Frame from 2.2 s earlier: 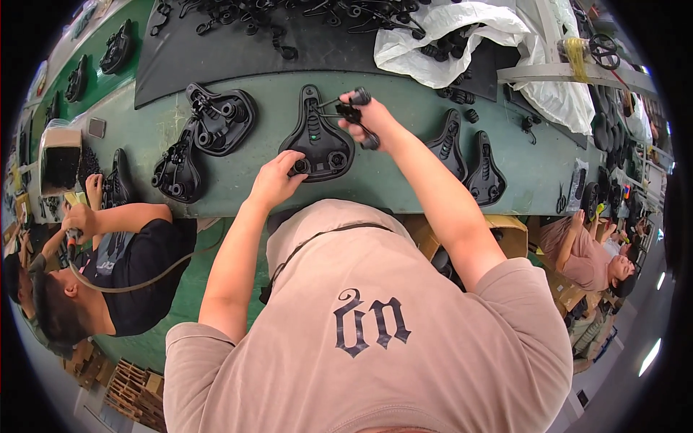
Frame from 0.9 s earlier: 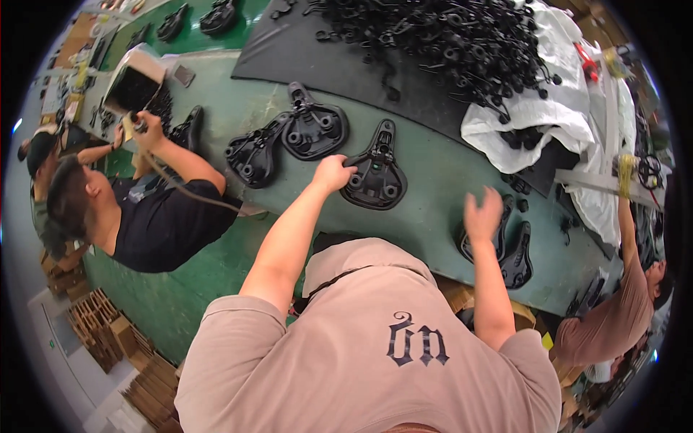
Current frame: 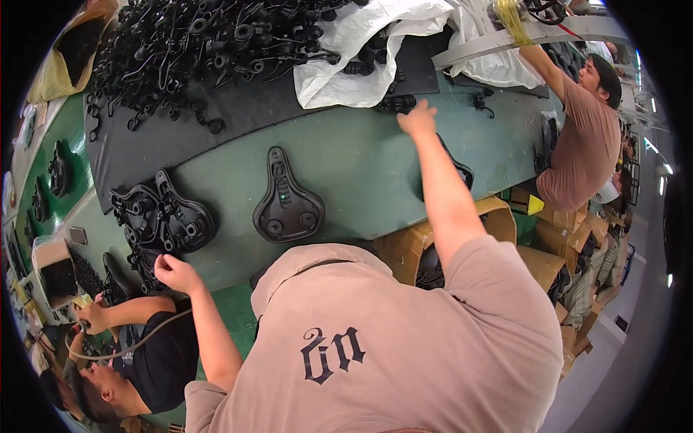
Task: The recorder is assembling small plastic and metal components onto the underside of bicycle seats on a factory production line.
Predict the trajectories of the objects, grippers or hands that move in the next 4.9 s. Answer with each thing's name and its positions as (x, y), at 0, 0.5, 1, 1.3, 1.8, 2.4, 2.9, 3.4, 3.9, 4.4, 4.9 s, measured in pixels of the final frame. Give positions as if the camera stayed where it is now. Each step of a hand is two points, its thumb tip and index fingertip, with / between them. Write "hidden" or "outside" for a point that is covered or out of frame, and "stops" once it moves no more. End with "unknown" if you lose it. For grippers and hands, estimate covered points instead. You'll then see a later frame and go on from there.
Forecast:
black bicycle seat: (287, 204) (281, 194) (279, 187) (279, 182) (281, 187) (281, 187) (281, 187) (281, 187) (284, 188) (278, 184) (278, 179)
black seat rail with clamp: hidden hidden hidden hidden hidden (299, 55) (340, 156) (346, 184) (299, 156) (268, 184) (269, 174)
black ring-ended bracket: (206, 118) (206, 118) (206, 118) (206, 118) (206, 118) (222, 173) (238, 200) (232, 200) (285, 214) (282, 211) hidden
pair of black coil springs: (402, 105) (398, 117) (286, 205) (281, 212) (285, 209) (285, 209) (285, 209) (285, 209) (286, 209) hidden hidden
left hand: (166, 251)/(162, 251) (259, 196)/(249, 186) (276, 220)/(271, 201) (276, 229)/(269, 212) (245, 170)/(234, 167) (229, 183)/(227, 185) (232, 192)/(236, 172) (229, 213)/(215, 200) (278, 223)/(267, 203) (282, 221)/(276, 201) (270, 171)/(258, 170)
right hand: (398, 117)/(420, 102) (390, 129)/(398, 116) (304, 209)/(294, 192) (299, 219)/(295, 215) (295, 157)/(296, 137) (315, 67)/(312, 60) (380, 151)/(373, 152) (346, 189)/(353, 158) (285, 127)/(291, 150) (262, 185)/(280, 160) (273, 182)/(281, 151)

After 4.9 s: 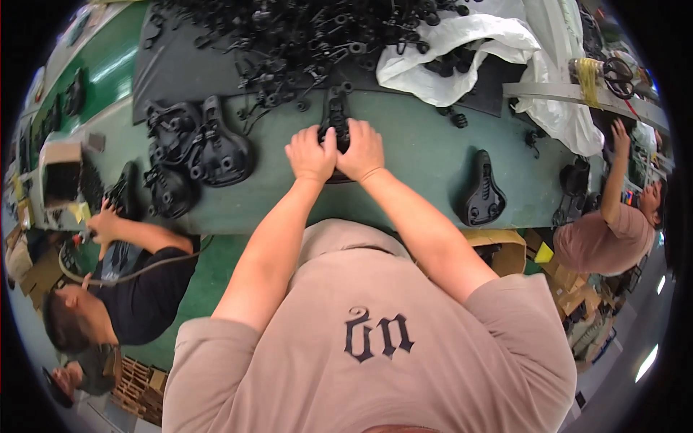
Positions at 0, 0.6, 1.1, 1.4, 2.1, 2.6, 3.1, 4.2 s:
black bicycle seat: (336, 143) (274, 165) (163, 162) (167, 157) stops
black bicycle seat: (482, 196) (482, 196) (482, 196) (474, 199) (329, 171) (329, 171) (322, 173) (319, 168)
black seat rail with clamp: (337, 132) (260, 166) (150, 162) (151, 154) stops
pair of black coil springs: (452, 115) (452, 115) (452, 115) (452, 115) (451, 118) (361, 151) (325, 193) (324, 192)
left hand: (330, 133)/(317, 129) (276, 194)/(276, 183) (165, 183)/(168, 188) (193, 191)/(199, 192) (302, 165)/(296, 153) (333, 148)/(340, 150) (313, 204)/(314, 193) (166, 12)/(156, 17)
right hand: (329, 145)/(347, 119) (291, 179)/(307, 152) (433, 139)/(444, 126) (484, 188)/(492, 187) (438, 128)/(460, 114) (362, 159)/(365, 142) (339, 199)/(341, 182) (346, 96)/(355, 83)

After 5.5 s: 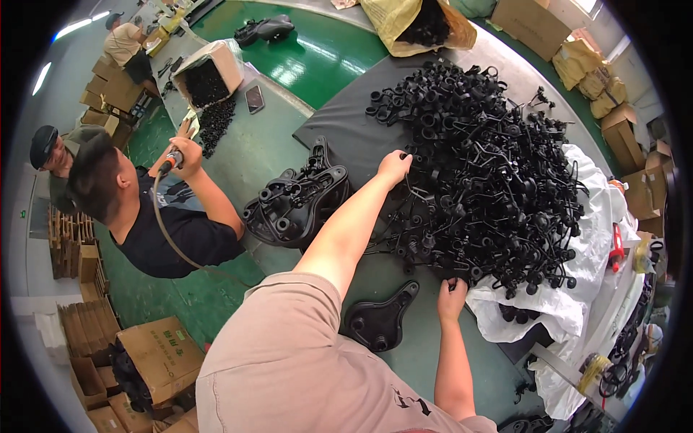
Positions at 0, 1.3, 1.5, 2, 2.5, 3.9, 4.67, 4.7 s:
black bicycle seat: (379, 319) (379, 319) (379, 319) (381, 324) (380, 323) (381, 318) (300, 205) (305, 203)
black seat rail with clamp: (452, 277) (427, 364) (427, 364) (427, 364) (421, 355) (385, 317) (302, 188) (307, 184)
black ring-ended bracket: (405, 158) (395, 332) (378, 337) (372, 332) (370, 333) hidden hidden hidden
left hand: (406, 156)/(401, 155) (374, 344)/(384, 324) (364, 352)/(371, 329) (353, 327)/(366, 314) (351, 328)/(367, 320) (364, 294)/(362, 287) (279, 205)/(276, 203) (278, 205)/(275, 203)
right hand: (445, 281)/(450, 284) (385, 333)/(385, 332) (386, 327)/(384, 327) (395, 347)/(407, 340) (416, 346)/(429, 343) (383, 323)/(406, 313) (361, 327)/(372, 318) (367, 337)/(377, 330)

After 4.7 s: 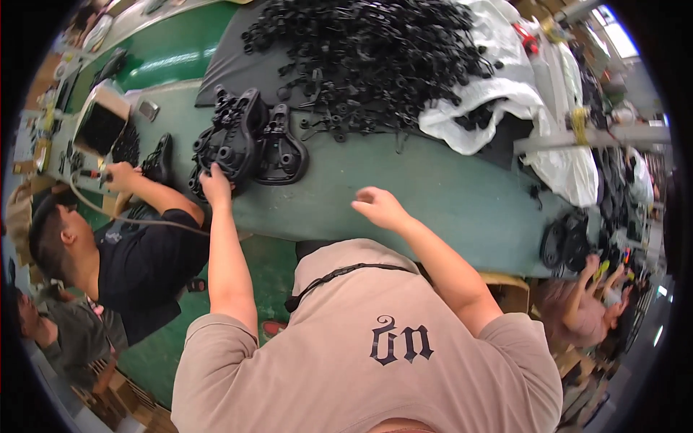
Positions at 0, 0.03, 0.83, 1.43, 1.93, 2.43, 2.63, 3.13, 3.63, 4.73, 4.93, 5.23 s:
black bicycle seat: hidden hidden hidden (434, 305) (428, 296) (447, 301) (469, 311) (425, 220) (342, 194) (361, 199) (361, 198) (359, 204)
black bicycle seat: hidden hidden hidden (415, 328) (400, 319) (410, 327) (429, 342) (456, 275) (427, 198) stops
black bicycle seat: hidden hidden hidden hidden hidden hidden hidden hidden hidden (519, 266) (477, 241) (471, 232)
black seat rail with clamp: (223, 131) (225, 126) hidden hidden hidden hidden hidden (277, 154) hidden hidden hidden hidden
left hand: (213, 158)/(211, 163) (212, 159)/(210, 164) (402, 228)/(407, 221) (450, 300)/(442, 280) (438, 303)/(425, 291) (457, 307)/(453, 290) (474, 318)/(474, 301) (437, 221)/(423, 205) (366, 197)/(353, 183) (401, 206)/(389, 198) (396, 206)/(385, 195) (349, 194)/(338, 180)
right hand: (350, 201)/(355, 191) (364, 208)/(368, 200) (444, 318)/(450, 318) (421, 335)/(421, 336) (411, 322)/(416, 321) (419, 337)/(424, 328) (434, 352)/(443, 341) (477, 279)/(484, 260) (479, 284)/(482, 280) (517, 283)/(524, 268) (493, 240)/(490, 231) (462, 199)/(471, 187)

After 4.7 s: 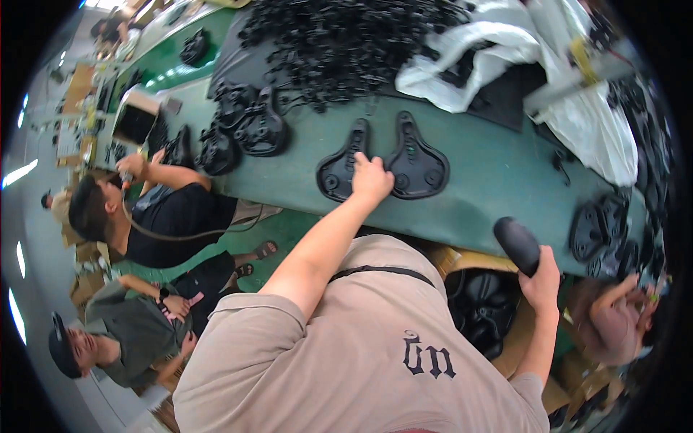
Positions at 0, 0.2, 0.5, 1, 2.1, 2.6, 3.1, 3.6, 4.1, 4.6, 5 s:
black bicycle seat: (519, 246) (456, 207) (457, 191) (447, 174) stops
black seat rail with clamp: hidden hidden hidden hidden hidden hidden (372, 92) (388, 103) (405, 142) (388, 134) (332, 141)
black ring-ended bracket: hidden hidden hidden hidden hidden (275, 69) (273, 66) (303, 171) (301, 178) (315, 165) (339, 173)
pair of black coil springs: hidden hidden hidden (489, 107) (343, 180) (340, 173) (340, 173) (340, 173) (340, 173) (340, 173) hidden
left hand: (386, 175)/(374, 166) (377, 173)/(367, 163) (331, 163)/(322, 151) (332, 167)/(326, 160) (327, 187)/(330, 173) (289, 97)/(283, 87) (275, 84)/(270, 86) (308, 183)/(306, 187) (285, 174)/(291, 163) (320, 176)/(316, 156) (331, 187)/(332, 169)
right hand: (524, 272)/(534, 252) (498, 215)/(492, 203) (462, 168)/(475, 154) (477, 117)/(484, 99) (356, 189)/(355, 182) (359, 143)/(360, 135) (386, 100)/(394, 102) (415, 112)/(411, 107) (409, 150)/(427, 136) (384, 146)/(399, 141) (334, 142)/(351, 137)

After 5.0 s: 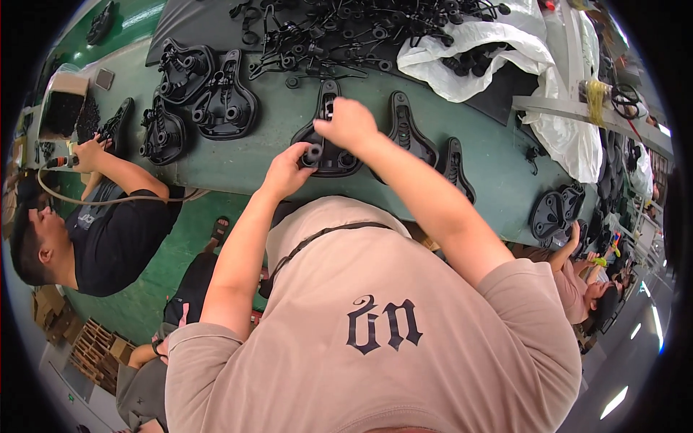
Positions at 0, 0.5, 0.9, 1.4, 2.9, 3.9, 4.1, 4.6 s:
black bicycle seat: (327, 141) (327, 130) (324, 141) (198, 164) (160, 122) stops
black bicycle seat: (409, 136) (409, 136) (409, 136) (409, 136) (343, 138) (333, 138) stops
black seat rail with clamp: (328, 130) (326, 118) (325, 131) (187, 168) (151, 115) stops
pair of black coil springs: hidden hidden hidden hidden (425, 87) (332, 163) stops
left hand: (312, 172)/(312, 151) (321, 130)/(307, 123) (293, 156)/(291, 156) (220, 186)/(218, 177) (334, 127)/(331, 114) (313, 163)/(316, 147) (279, 79)/(276, 72) (260, 46)/(256, 43)
right hand: (319, 122)/(337, 115) (319, 140)/(338, 110) (331, 145)/(353, 121) (288, 155)/(287, 128) (412, 92)/(423, 86) (353, 175)/(351, 155) (354, 174)/(348, 156) (359, 87)/(354, 68)

